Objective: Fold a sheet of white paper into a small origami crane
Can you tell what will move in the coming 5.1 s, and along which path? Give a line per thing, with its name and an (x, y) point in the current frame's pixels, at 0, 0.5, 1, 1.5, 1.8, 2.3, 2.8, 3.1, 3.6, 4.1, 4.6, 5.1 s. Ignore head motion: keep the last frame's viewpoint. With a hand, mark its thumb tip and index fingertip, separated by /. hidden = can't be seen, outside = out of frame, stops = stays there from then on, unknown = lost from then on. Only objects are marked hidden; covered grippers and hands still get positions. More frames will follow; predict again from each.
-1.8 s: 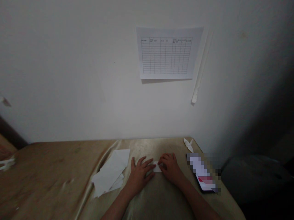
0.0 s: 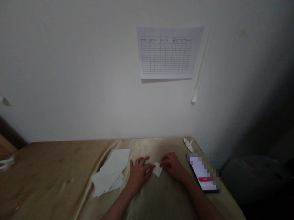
left hand: (151, 171)/(155, 167) (153, 176)/(155, 167) (154, 178)/(155, 167) (155, 176)/(155, 167) (155, 176)/(155, 167) (155, 178)/(155, 167) (155, 179)/(155, 168) (155, 179)/(155, 167) (156, 176)/(155, 167) stops

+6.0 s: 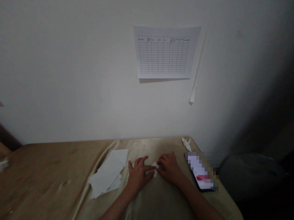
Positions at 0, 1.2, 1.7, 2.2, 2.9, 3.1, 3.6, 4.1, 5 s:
right hand: (158, 169)/(158, 165) (158, 169)/(158, 165) (156, 178)/(158, 165) (157, 173)/(158, 165) (160, 164)/(158, 164) (161, 164)/(158, 164) (158, 169)/(158, 165) (156, 178)/(157, 165) (161, 172)/(156, 169)

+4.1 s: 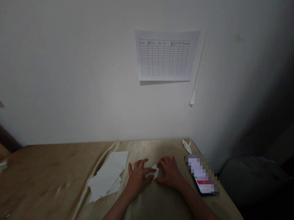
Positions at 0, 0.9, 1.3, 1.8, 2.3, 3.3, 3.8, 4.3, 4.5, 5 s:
right hand: (156, 181)/(157, 168) (161, 175)/(156, 172) (159, 172)/(157, 174) (159, 172)/(157, 173) (158, 171)/(157, 172) (155, 172)/(155, 172) stops

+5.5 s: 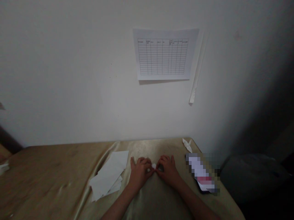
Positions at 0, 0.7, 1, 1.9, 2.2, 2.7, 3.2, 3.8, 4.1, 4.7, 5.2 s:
left hand: (153, 171)/(153, 172) (151, 171)/(154, 170) (151, 172)/(154, 170) (152, 170)/(155, 167) (154, 173)/(154, 170) (157, 179)/(156, 165) (151, 170)/(154, 166) (152, 170)/(154, 167) (154, 174)/(154, 168) (154, 181)/(154, 170) (152, 173)/(154, 169)
right hand: (156, 170)/(156, 169) (165, 173)/(157, 168) (164, 170)/(158, 169) (159, 166)/(158, 167) (160, 166)/(158, 167) (160, 166)/(158, 165) (160, 166)/(159, 166) (160, 168)/(157, 166) (160, 172)/(158, 167) (159, 179)/(158, 167) (160, 171)/(158, 165)

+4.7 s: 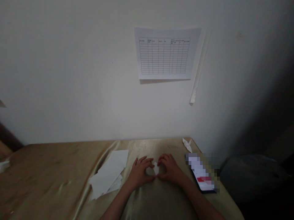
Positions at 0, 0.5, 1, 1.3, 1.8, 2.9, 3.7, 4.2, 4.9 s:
left hand: (153, 180)/(154, 169) (151, 172)/(154, 169) (152, 171)/(154, 165) (152, 171)/(156, 165) (152, 171)/(155, 164) (152, 173)/(154, 170) stops
right hand: (159, 178)/(158, 166) (160, 170)/(158, 164) (159, 171)/(157, 166) (160, 170)/(157, 166) (159, 167)/(157, 165) (158, 167)/(157, 168) (159, 168)/(156, 169) (159, 172)/(158, 169) (158, 171)/(159, 169)

